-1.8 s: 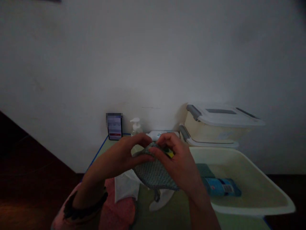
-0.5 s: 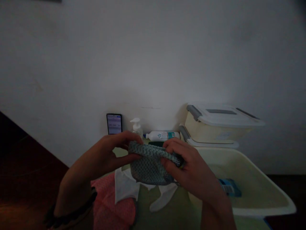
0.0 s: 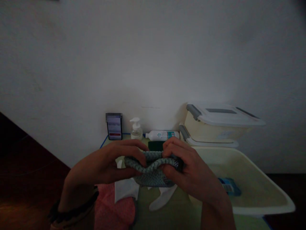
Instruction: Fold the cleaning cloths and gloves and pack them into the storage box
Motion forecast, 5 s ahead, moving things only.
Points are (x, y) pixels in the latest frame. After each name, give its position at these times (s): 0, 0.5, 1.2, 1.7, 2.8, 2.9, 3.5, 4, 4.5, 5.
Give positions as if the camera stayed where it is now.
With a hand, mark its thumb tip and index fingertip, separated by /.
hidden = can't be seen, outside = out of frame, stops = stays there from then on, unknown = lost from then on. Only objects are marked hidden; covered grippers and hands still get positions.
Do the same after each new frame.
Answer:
green knitted cleaning cloth: (153, 170) (148, 161) (156, 150) (151, 152) (148, 160) (149, 162) (163, 161) (165, 156) (173, 158) (167, 163)
left hand: (139, 169)/(147, 167) (137, 162)/(126, 166) (135, 150)/(131, 147) (131, 145)/(119, 144) (142, 150)/(139, 146) (147, 153)/(147, 151) (156, 155)/(153, 141) (154, 150)/(149, 139) (148, 156)/(145, 143) (148, 137)/(145, 137)
right hand: (163, 165)/(166, 167) (163, 163)/(163, 163) (173, 150)/(179, 149) (171, 147)/(175, 144) (170, 156)/(172, 149) (164, 160)/(166, 151) (173, 142)/(172, 144) (181, 137)/(186, 125) (192, 134)/(189, 125) (183, 141)/(181, 130)

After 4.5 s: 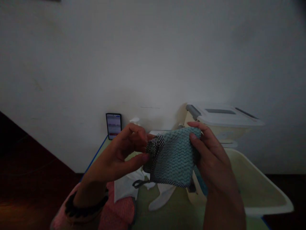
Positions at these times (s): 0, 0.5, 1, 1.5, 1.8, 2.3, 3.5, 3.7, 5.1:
green knitted cleaning cloth: (172, 157) (166, 162) (162, 152) (152, 135) (152, 134) (153, 160) (158, 159) (157, 156) (157, 171)
left hand: (148, 155)/(145, 142) (147, 136)/(144, 136) (149, 129)/(153, 128) (135, 118)/(136, 115) (131, 116)/(135, 117) (135, 152)/(140, 143) (136, 149)/(134, 149) (133, 148)/(129, 150) (158, 157)/(156, 141)
right hand: (191, 134)/(188, 125) (182, 141)/(181, 129) (178, 134)/(180, 127) (168, 144)/(167, 145) (166, 147)/(168, 150) (164, 158)/(168, 155) (173, 155)/(177, 155) (177, 151)/(180, 156) (165, 154)/(169, 158)

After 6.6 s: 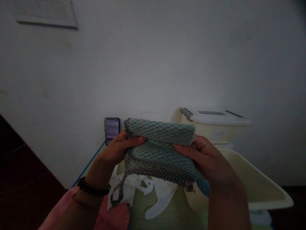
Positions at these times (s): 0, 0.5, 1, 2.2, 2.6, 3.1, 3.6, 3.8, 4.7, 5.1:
green knitted cleaning cloth: (160, 150) (159, 158) (159, 153) (214, 155) (228, 163) (217, 172) (215, 166) (214, 169) (213, 173) (218, 171)
right hand: (174, 147)/(164, 142) (186, 147)/(182, 155) (184, 142)/(181, 138) (219, 160)/(206, 146) (226, 163)/(216, 163) (217, 170)/(208, 170) (222, 166)/(216, 168) (223, 172)/(221, 179) (220, 168)/(218, 173) unknown

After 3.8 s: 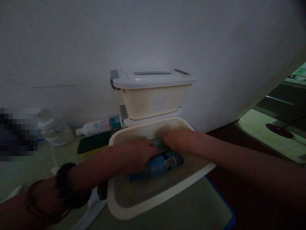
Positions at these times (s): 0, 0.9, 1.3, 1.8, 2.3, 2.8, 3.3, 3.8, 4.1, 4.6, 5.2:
green knitted cleaning cloth: (159, 145) (159, 149) (158, 150) (126, 171) stops
white rubber glove: (23, 215) (23, 215) (23, 215) (23, 215) outside (14, 228) (45, 212) (55, 192) (64, 187) (55, 188) (54, 191)

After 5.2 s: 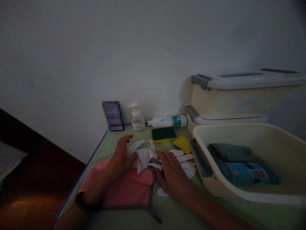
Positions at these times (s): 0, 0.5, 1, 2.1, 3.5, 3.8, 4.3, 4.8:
white rubber glove: (142, 157) (142, 171) (154, 179) (155, 175) (154, 172) (152, 181) (160, 176) (159, 175)
left hand: (135, 152)/(134, 137) (141, 156)/(134, 142) (147, 168)/(141, 150) (148, 161)/(143, 162) (149, 171)/(151, 164) (145, 176)/(149, 165) (153, 196)/(160, 165) (158, 195)/(159, 178)
right hand: (158, 167)/(155, 152) (158, 168)/(159, 150) (160, 169)/(165, 175) (162, 168)/(163, 157) (168, 164)/(163, 161) (170, 154)/(159, 160) (167, 163)/(168, 157) (170, 156)/(168, 154)

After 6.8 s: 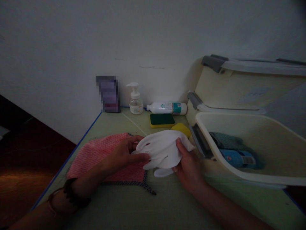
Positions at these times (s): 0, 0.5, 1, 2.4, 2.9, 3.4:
white rubber glove: (162, 149) (161, 153) (154, 162) (148, 170) (170, 116) (175, 121)
left hand: (150, 158)/(150, 148) (142, 139)/(143, 141) (145, 154)/(142, 151) (146, 143)/(144, 138) (174, 87)/(173, 81) (169, 99)/(168, 96)
right hand: (175, 137)/(174, 138) (173, 138)/(166, 137) (163, 146)/(161, 144) (162, 160)/(157, 160) (196, 89)/(187, 91) (204, 97)/(200, 94)

